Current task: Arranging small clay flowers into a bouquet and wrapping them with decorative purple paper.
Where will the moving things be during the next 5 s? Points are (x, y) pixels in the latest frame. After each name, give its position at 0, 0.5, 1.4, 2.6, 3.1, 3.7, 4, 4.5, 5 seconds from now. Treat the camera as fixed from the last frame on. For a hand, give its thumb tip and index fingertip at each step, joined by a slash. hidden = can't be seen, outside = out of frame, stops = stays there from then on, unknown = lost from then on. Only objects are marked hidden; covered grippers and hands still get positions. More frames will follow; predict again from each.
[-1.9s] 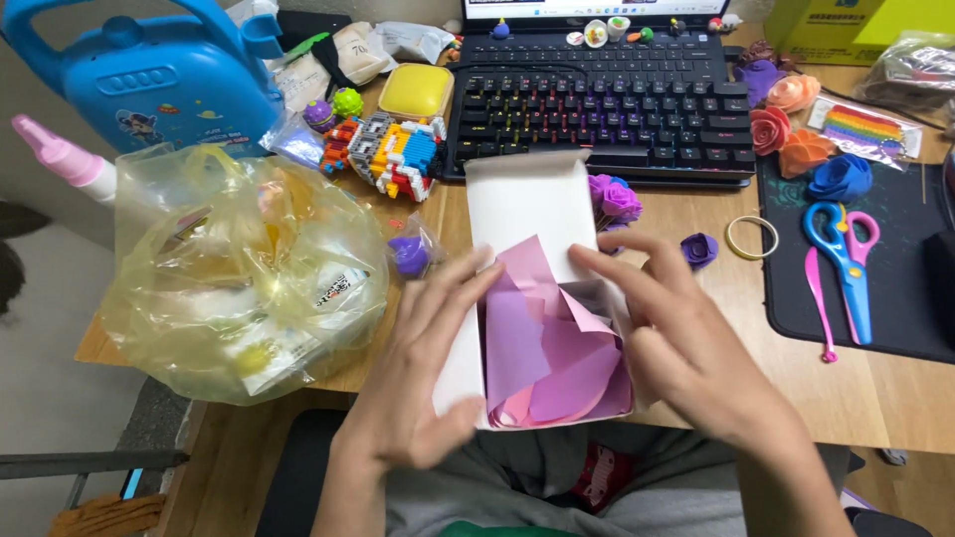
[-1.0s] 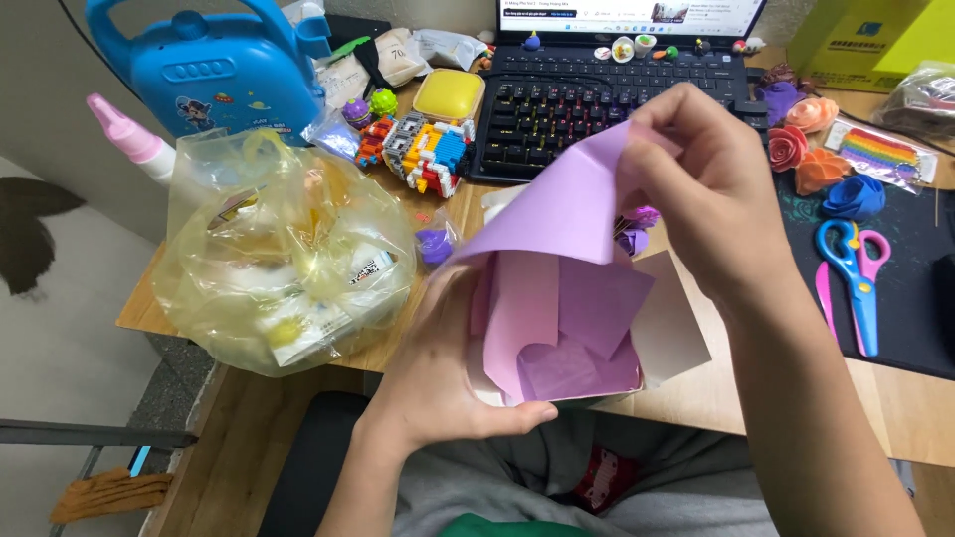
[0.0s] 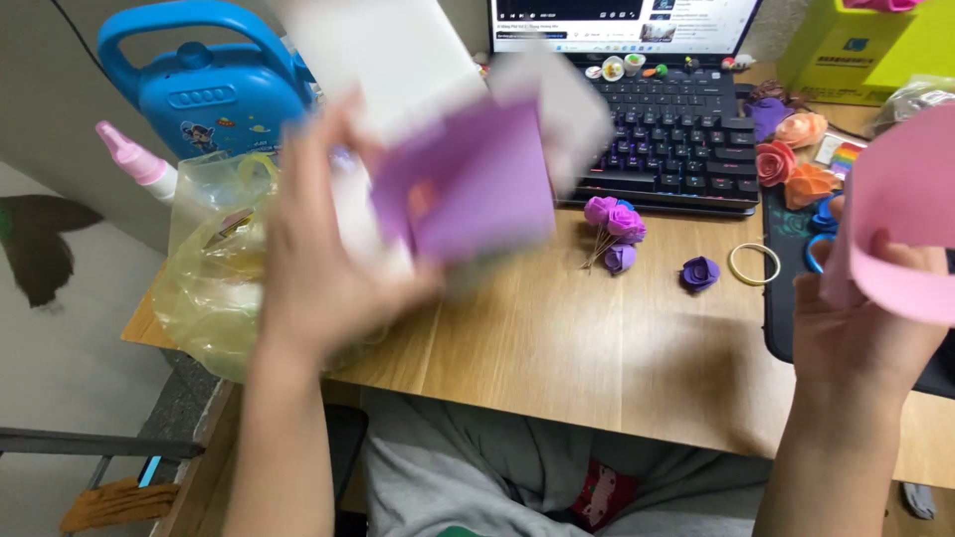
small printed cardboard box: (455, 186) (403, 115) (392, 130) stops
purple wrapping paper sheet: (898, 216) (681, 347) (594, 341) (578, 362) (560, 356) (558, 342) (560, 340) (565, 332) (538, 335)
light purple clay rose: (619, 258) (619, 258) (619, 258) (619, 258) (619, 258) (619, 258) (619, 259) (696, 243) (742, 227)
left hand: (438, 229)/(357, 102) (434, 127)/(329, 29) (575, 317)/(580, 274) (516, 333)/(518, 318) (466, 346)/(506, 354) (471, 341)/(508, 345) (472, 351)/(504, 342) (543, 368)/(532, 320) (527, 361)/(484, 308)
right hand: (869, 245)/(871, 206) (747, 303)/(768, 237) (641, 283)/(663, 239) (663, 366)/(685, 326) (660, 402)/(616, 380) (634, 302)/(634, 276) (642, 272)/(641, 250) (700, 256)/(718, 237) (581, 254)/(609, 272)

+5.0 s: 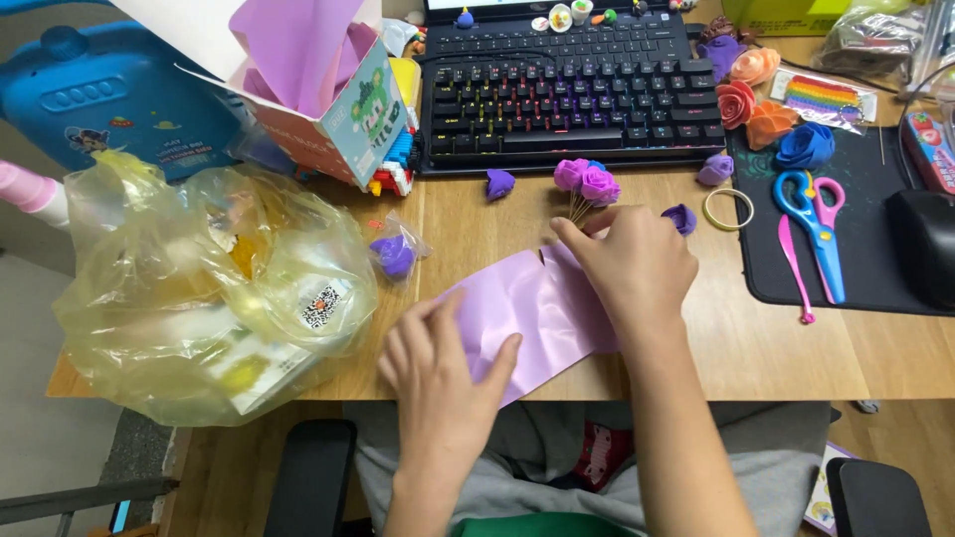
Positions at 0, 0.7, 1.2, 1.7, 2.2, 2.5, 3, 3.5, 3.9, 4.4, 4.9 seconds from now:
purple wrapping paper sheet: (525, 316) (563, 334) (562, 330) (548, 323) (526, 291) (529, 288) (511, 282) (519, 273) (517, 282) (532, 254) (535, 246)
bunch of clay roses on stems: (586, 183) (571, 249) (578, 257) (594, 249) (571, 268) (573, 285) (546, 321) (560, 323) (574, 302) (545, 299) (544, 296)
left hand: (518, 346)/(464, 297) (524, 353)/(487, 303) (536, 343)/(468, 272) (522, 307)/(527, 267) (471, 316)/(529, 266) (508, 332)/(530, 280) (464, 316)/(512, 275) (491, 336)/(536, 299) (485, 334)/(523, 290) (514, 337)/(534, 286) (528, 327)/(551, 309)
right hand: (557, 223)/(586, 238) (567, 294)/(564, 300) (566, 299)/(563, 294) (572, 296)/(571, 293) (567, 305)/(570, 297) (572, 318)/(578, 308) (566, 340)/(560, 333) (570, 340)/(560, 328) (562, 340)/(589, 379) (553, 326)/(558, 328) (558, 328)/(558, 328)

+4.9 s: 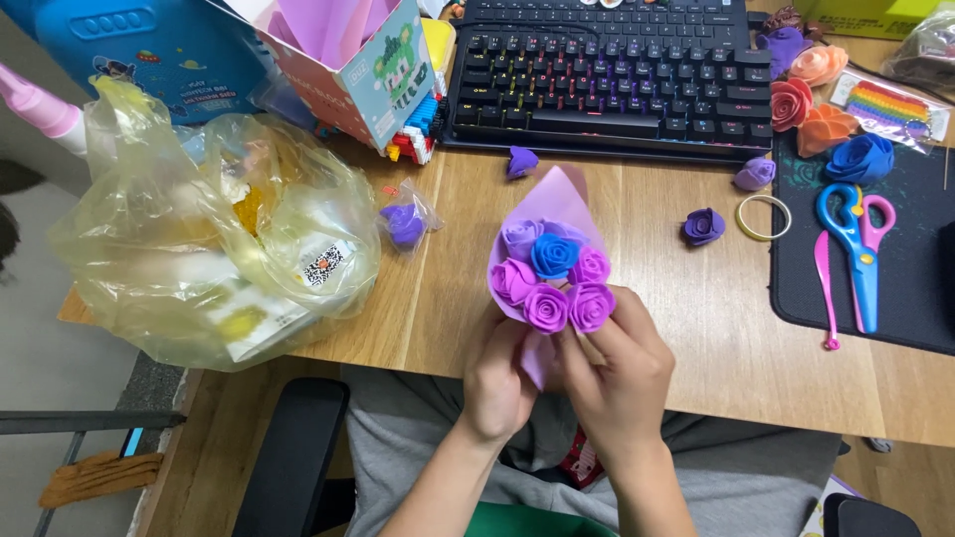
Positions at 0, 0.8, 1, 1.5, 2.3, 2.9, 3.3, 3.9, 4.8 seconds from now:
purple wrapping paper sheet: (549, 224) (563, 281) (558, 281) (581, 326) (588, 341) (611, 272) (595, 259) (607, 274) (599, 278)
bunch of clay roses on stems: (551, 276) (543, 260) (534, 258) (558, 288) (574, 301) (578, 257) (582, 256) (533, 279) (524, 268)
left hand: (531, 307)/(557, 292) (529, 298)/(548, 285) (522, 295)/(540, 280) (532, 316)/(554, 285) (530, 321)/(555, 295) (538, 291)/(551, 276) (559, 301)/(548, 264) (546, 318)/(543, 288) (532, 307)/(515, 267)
right hand: (561, 312)/(562, 313) (589, 307)/(607, 279) (586, 308)/(602, 268) (602, 301)/(600, 272) (644, 272)/(628, 260) (558, 332)/(586, 317) (589, 317)/(592, 316) (600, 312)/(625, 294) (584, 315)/(606, 324)

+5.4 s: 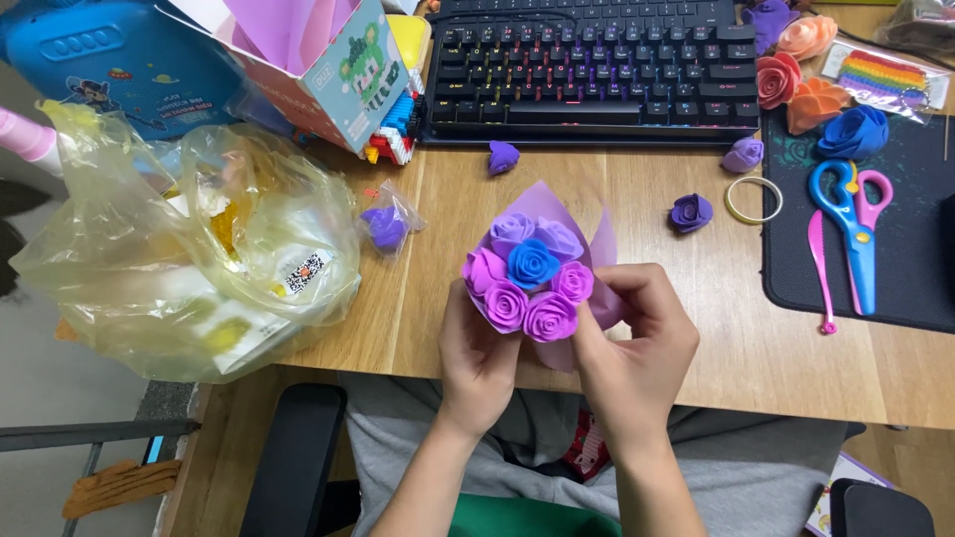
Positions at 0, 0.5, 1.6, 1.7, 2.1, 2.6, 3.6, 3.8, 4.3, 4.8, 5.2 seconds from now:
purple wrapping paper sheet: (579, 268) (535, 299) (540, 307) (533, 307) (549, 297) (588, 317) (597, 305) (614, 301) (615, 305) (601, 285) (616, 276)
bunch of clay roses on stems: (528, 276) (457, 262) (505, 243) (506, 239) (504, 258) (525, 289) (528, 289) (540, 289) (555, 301) (537, 274) (554, 273)
left hand: (523, 315)/(505, 275) (473, 324)/(481, 296) (514, 292)/(507, 264) (512, 296)/(507, 262) (515, 307)/(491, 289) (512, 322)/(486, 298) (534, 331)/(493, 300) (541, 330)/(498, 305) (537, 329)/(507, 318) (521, 312)/(493, 309) (543, 320)/(509, 317)
right hand: (566, 281)/(584, 295) (613, 293)/(549, 244) (582, 359)/(561, 318) (570, 370)/(542, 327) (527, 383)/(569, 330) (525, 385)/(558, 327) (578, 327)/(570, 300) (594, 321)/(577, 312) (599, 330)/(580, 319) (564, 344)/(557, 343) (565, 320)/(600, 318)

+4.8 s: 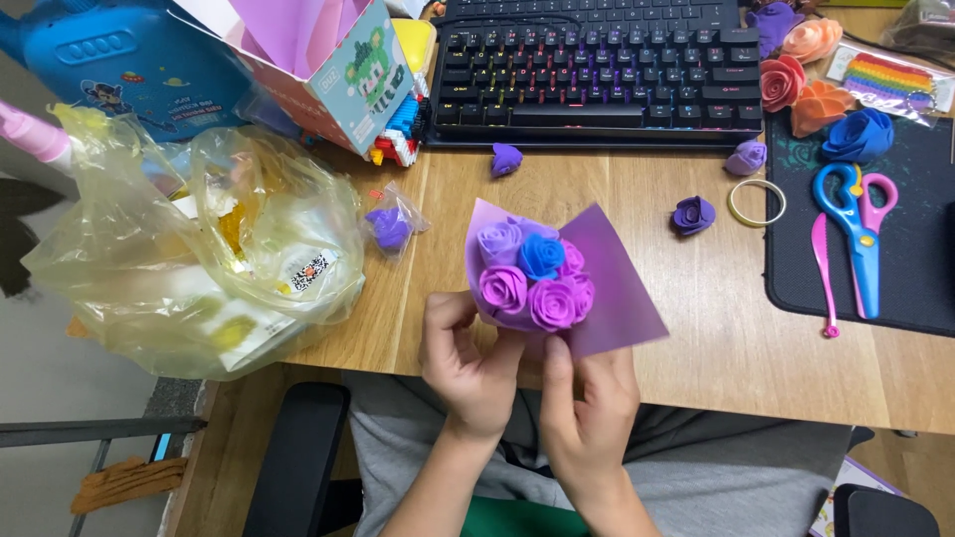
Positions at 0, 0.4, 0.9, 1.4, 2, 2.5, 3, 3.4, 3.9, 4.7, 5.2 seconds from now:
purple wrapping paper sheet: (597, 286) (612, 277) (587, 271) (584, 284) (583, 294) (557, 247) (567, 276) (575, 261) (531, 290) (501, 301) (550, 304)
bunch of clay roses on stems: (534, 274) (551, 274) (516, 230) (530, 252) (553, 247) (476, 225) (497, 247) (541, 275) (622, 221) (653, 136) (681, 115)
left hand: (518, 312)/(489, 309) (540, 321)/(506, 317) (524, 294)/(488, 270) (523, 309)/(488, 305) (541, 308)/(505, 291) (505, 281)/(482, 249) (517, 302)/(485, 259) (533, 312)/(526, 270) (504, 292)/(512, 258) (481, 279)/(491, 278) (563, 423)/(551, 269)
right hand: (560, 345)/(553, 344) (562, 321)/(597, 319) (593, 317)/(599, 315) (548, 336)/(550, 342) (591, 315)/(599, 306) (576, 341)/(615, 310) (595, 298)/(630, 290) (548, 307)/(550, 317) (589, 268)/(577, 267) (604, 202)/(587, 210) (629, 175)/(598, 184)

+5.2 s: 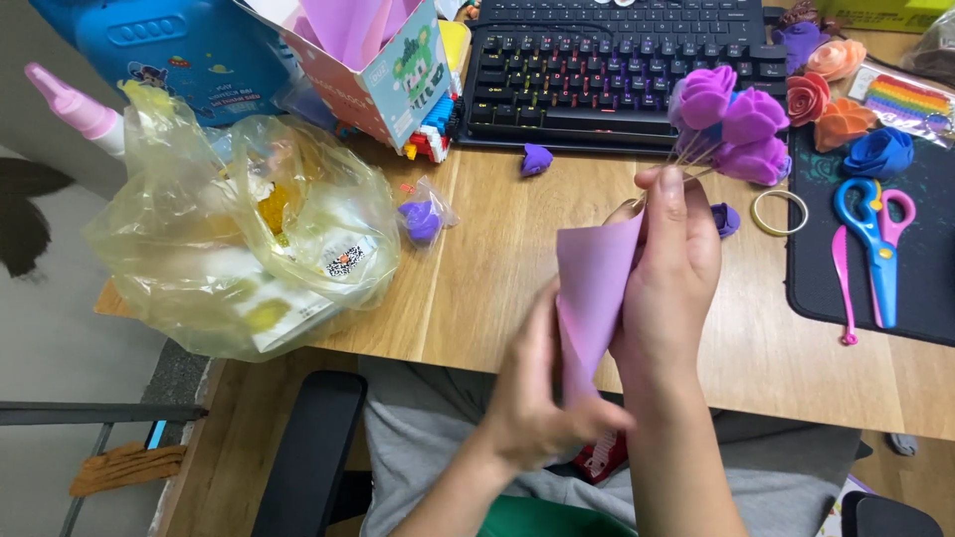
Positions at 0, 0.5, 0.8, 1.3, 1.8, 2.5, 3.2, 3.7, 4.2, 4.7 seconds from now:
purple wrapping paper sheet: (591, 298) (585, 339) (545, 309) (490, 305) (542, 317) (560, 356) (605, 412) (559, 419) (561, 453) (601, 416)
small purple paper piece: hidden hidden (662, 273) (608, 200) stops
bunch of clay roses on stems: (728, 122) (785, 143) (831, 149) (827, 50) (610, 262) (591, 284) (662, 347) (611, 426) (610, 447) (597, 420)
left hand: (615, 408)/(591, 265) (541, 311)/(557, 349) (496, 300)/(525, 301) (472, 287)/(455, 265) (519, 371)/(560, 332) (575, 352)/(536, 286) (595, 398)/(576, 308) (544, 395)/(577, 361) (521, 411)/(573, 379) (574, 460)/(597, 377)
right hand: (673, 178)/(639, 186) (723, 185)/(692, 193) (771, 187)/(741, 190) (775, 97)/(786, 119) (597, 311)/(581, 318) (576, 329)/(559, 324) (609, 393)/(600, 374) (608, 460)/(608, 442) (607, 476)/(601, 462) (601, 470)/(603, 466)

